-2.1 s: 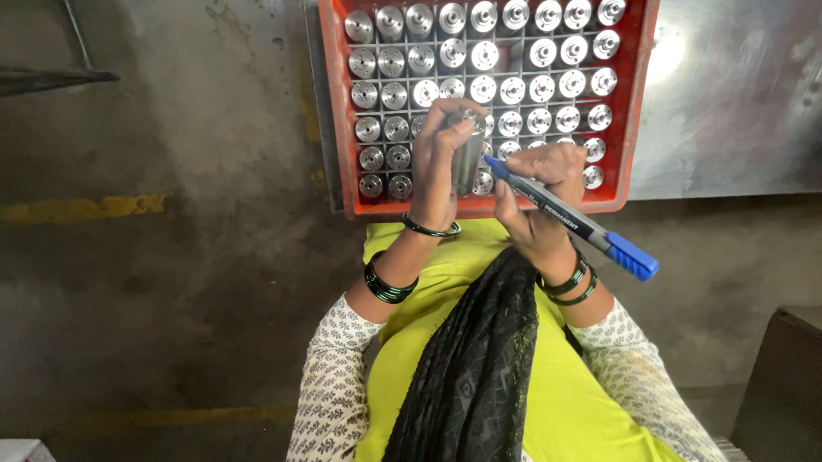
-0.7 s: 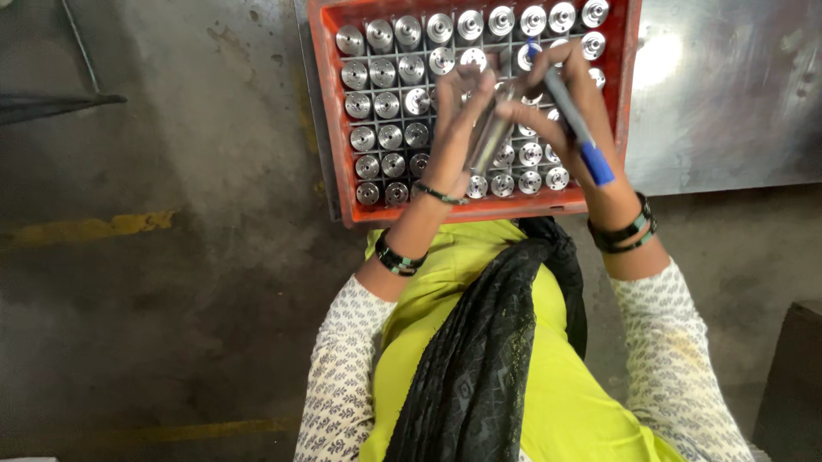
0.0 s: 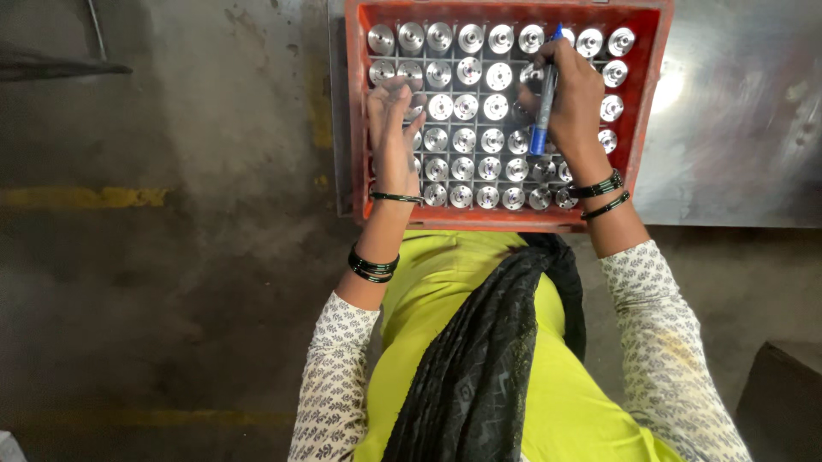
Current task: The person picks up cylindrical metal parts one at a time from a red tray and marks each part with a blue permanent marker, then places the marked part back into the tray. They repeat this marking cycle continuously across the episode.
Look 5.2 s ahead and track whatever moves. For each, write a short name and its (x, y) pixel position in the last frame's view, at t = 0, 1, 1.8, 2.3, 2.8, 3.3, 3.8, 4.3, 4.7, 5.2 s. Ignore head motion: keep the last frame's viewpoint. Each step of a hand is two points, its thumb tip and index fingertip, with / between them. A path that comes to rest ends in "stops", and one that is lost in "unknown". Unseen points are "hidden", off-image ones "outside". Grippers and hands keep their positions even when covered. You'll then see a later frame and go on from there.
blue permanent marker: (547, 94) (585, 197) (583, 226) (572, 223) (634, 172) (569, 209) (559, 210) (597, 215) (595, 230) (583, 211)
cylindrical metal part: (498, 76) (484, 134) (481, 153) (482, 152) (498, 69) (494, 76) stops
cylindrical metal part: (469, 71) (469, 71) (469, 71) (469, 71) (469, 71) (469, 71) (460, 67) (478, 138) (486, 154) (474, 118)
left hand: (405, 94)/(402, 84) (465, 100)/(495, 91) (468, 105)/(486, 108) (462, 100)/(479, 106) (518, 72)/(501, 48) (479, 70)/(470, 26) (463, 64)/(454, 21) (467, 99)/(481, 88) (480, 112)/(484, 105) (467, 72)/(483, 81)
right hand: (511, 77)/(539, 57) (545, 169)/(572, 137) (512, 181)/(532, 168) (509, 179)/(530, 164) (600, 127)/(638, 115) (543, 175)/(564, 164) (536, 180)/(556, 168) (531, 181)/(549, 168) (527, 176)/(547, 166) (554, 174)/(573, 165)

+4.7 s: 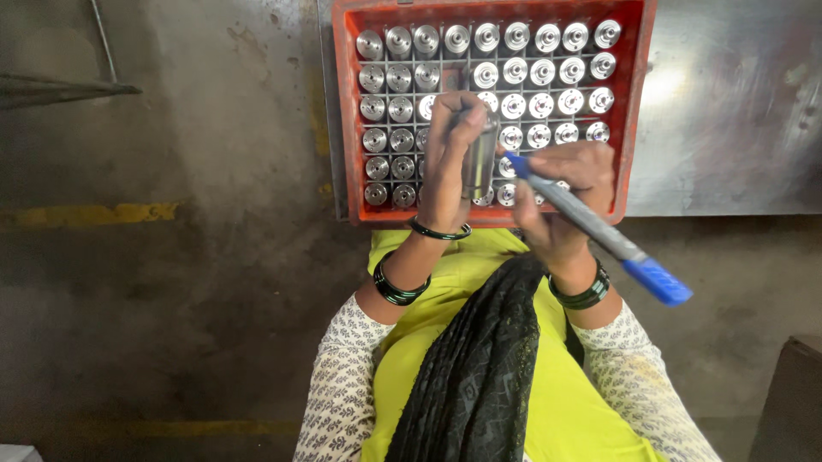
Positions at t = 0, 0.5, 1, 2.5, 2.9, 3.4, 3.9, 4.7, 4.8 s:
blue permanent marker: (596, 227) (586, 208) (558, 218) (575, 230) (561, 240) (553, 250) (596, 203) (589, 201) (588, 199)
cylindrical metal part: (478, 157) (466, 121) hidden hidden hidden hidden hidden hidden hidden
cylindrical metal part: (428, 76) (428, 76) (428, 76) (475, 165) (473, 166) (471, 164) (447, 81) stops
cylindrical metal part: (398, 77) (398, 77) (398, 77) (398, 77) (398, 77) (398, 77) (398, 77) (384, 47) (384, 65)
left hand: (472, 115)/(476, 107) (458, 75)/(476, 83) outside (468, 133)/(481, 122) (459, 123)/(477, 122) (453, 120)/(470, 121) (464, 87)/(455, 51) (380, 64)/(348, 28) (348, 75)/(354, 40)
right hand: (523, 176)/(542, 165) (555, 172)/(574, 162) (536, 185)/(554, 174) (505, 192)/(516, 180) (502, 196)/(511, 185) (498, 207)/(512, 198) (551, 176)/(565, 169) stops

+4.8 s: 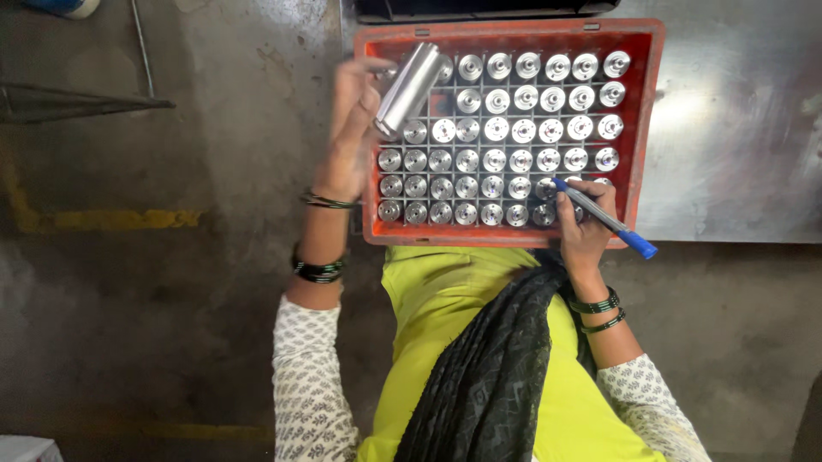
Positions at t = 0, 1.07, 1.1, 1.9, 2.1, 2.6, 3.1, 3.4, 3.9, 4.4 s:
blue permanent marker: (604, 217) (568, 249) (560, 254) (646, 230) (638, 222) (623, 210) (625, 214) (631, 220) (594, 260) (590, 259)
cylindrical metal part: (408, 90) (479, 187) (479, 187) (455, 103) (445, 106) stops
cylindrical metal part: (391, 105) (391, 105) (391, 105) (391, 105) (391, 105) (392, 104) (407, 81) (476, 171) (482, 187) (487, 193)
left hand: (374, 98)/(380, 65) (459, 144)/(484, 148) (461, 144)/(484, 148) (465, 112)/(444, 86) (452, 123)/(446, 96) (406, 114)/(390, 75) (365, 100)/(345, 62) (458, 132)/(501, 136) (480, 153)/(490, 151) (475, 147)/(497, 152)
right hand: (561, 194)/(574, 187) (506, 212)/(523, 205) (505, 214)/(522, 207) (581, 195)/(605, 193) (583, 194)/(602, 193) (578, 185)/(592, 182) (578, 194)/(594, 192) (575, 194)/(585, 188) (521, 220)/(542, 210) (520, 215)/(540, 209)

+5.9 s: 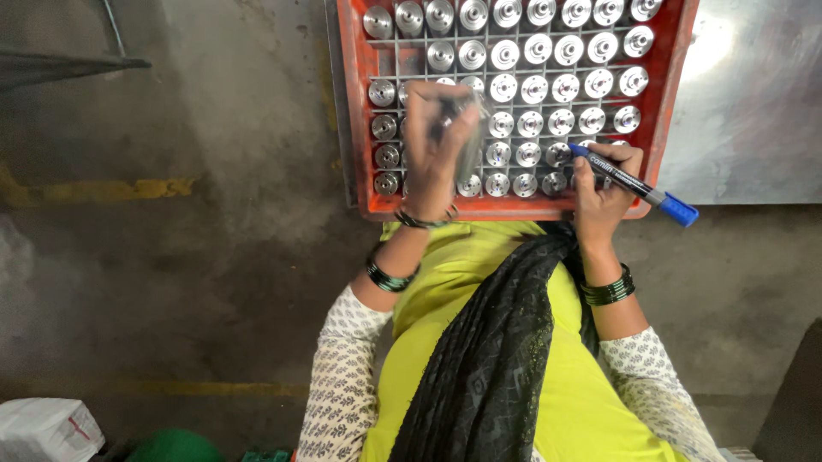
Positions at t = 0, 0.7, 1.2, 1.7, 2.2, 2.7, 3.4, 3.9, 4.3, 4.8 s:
blue permanent marker: (632, 184) (630, 182) (635, 180) (625, 172) (630, 174) (566, 220) (583, 222) (661, 177) (638, 155) (617, 150)
cylindrical metal part: (462, 135) (396, 57) (409, 55) stops
cylindrical metal part: (381, 92) (381, 92) (384, 89) (386, 86) (439, 142) (468, 171) (471, 171) (385, 69) (380, 53) (377, 54)
left hand: (469, 115)/(457, 95) (394, 67)/(382, 44) (404, 67)/(394, 33) (388, 78)/(397, 55) (427, 106)/(457, 88) (469, 123)/(487, 120) (464, 114)/(480, 116) (414, 72)/(390, 47) (410, 70)/(407, 34) (402, 39)/(397, 13)
right hand: (580, 157)/(597, 153) (578, 155)/(597, 151) (580, 154)/(599, 150) (573, 149)/(590, 145) (574, 155)/(591, 148) (503, 182)/(518, 174) (514, 179)/(529, 175) (583, 155)/(607, 148) (571, 150)/(586, 141) (559, 150)/(570, 140)

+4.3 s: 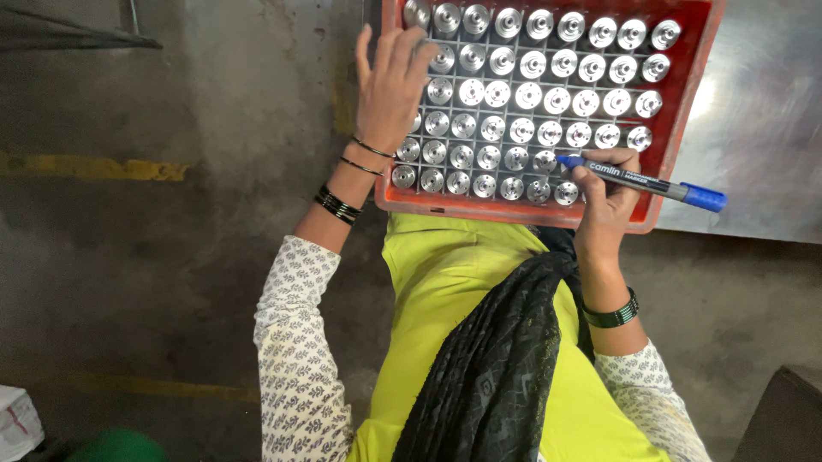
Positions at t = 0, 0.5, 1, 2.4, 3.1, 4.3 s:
blue permanent marker: (641, 181) (620, 175) (621, 174) (572, 246) (676, 196) (630, 200)
cylindrical metal part: (439, 91) (439, 91) (435, 91) (503, 157) (497, 142) (521, 162)
left hand: (429, 81)/(431, 46) (424, 51)/(423, 25) (447, 92)/(447, 55) (489, 116)/(499, 121) (478, 110)/(487, 102) (508, 119)/(545, 133)
right hand: (578, 171)/(593, 164) (565, 170)/(576, 163) (567, 169)/(577, 163) (511, 201)/(533, 194) (596, 166)/(621, 163) (581, 175)/(600, 174)

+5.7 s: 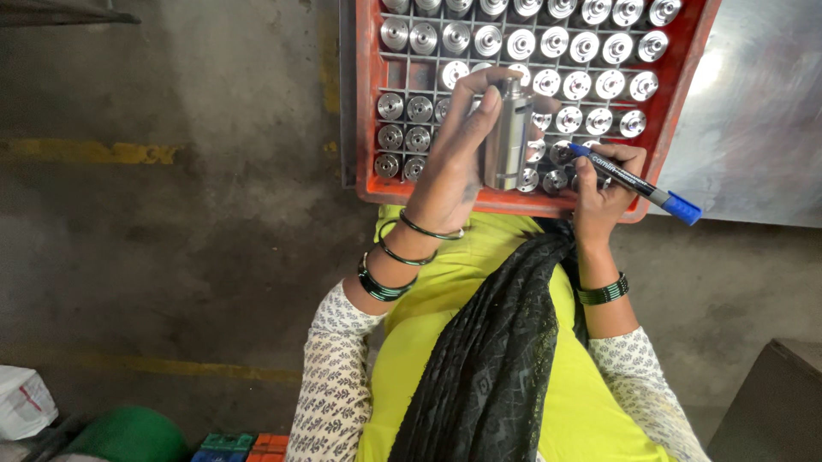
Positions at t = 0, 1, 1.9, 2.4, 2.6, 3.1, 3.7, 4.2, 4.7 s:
blue permanent marker: (635, 182) (633, 180) (636, 213) (592, 236) (584, 253) (610, 235) (586, 116) (521, 71) (616, 198)
cylindrical metal part: (507, 136) (393, 69) stops
cylindrical metal part: (455, 74) (454, 74) (474, 137) (489, 161) (488, 156) (497, 158) (427, 73) (429, 67) (426, 77)
cylindrical metal part: (482, 72) (482, 72) (482, 72) (482, 72) (482, 72) (482, 72) (482, 72) (495, 67) (475, 143)
left hand: (489, 105)/(511, 83) (466, 93)/(478, 49) (459, 89)/(484, 94) (488, 117)/(498, 112) (478, 102)/(506, 109) (473, 97)/(507, 112) (441, 84)/(422, 51) (449, 74)/(431, 41) (452, 96)/(495, 100)
right hand: (582, 157)/(601, 155) (581, 155)/(600, 154) (559, 184)/(585, 178) (518, 182)/(542, 178) (513, 193)/(539, 192) (533, 182)/(557, 178) (545, 84)/(560, 74) (482, 69)/(508, 31) (596, 189)/(608, 137)

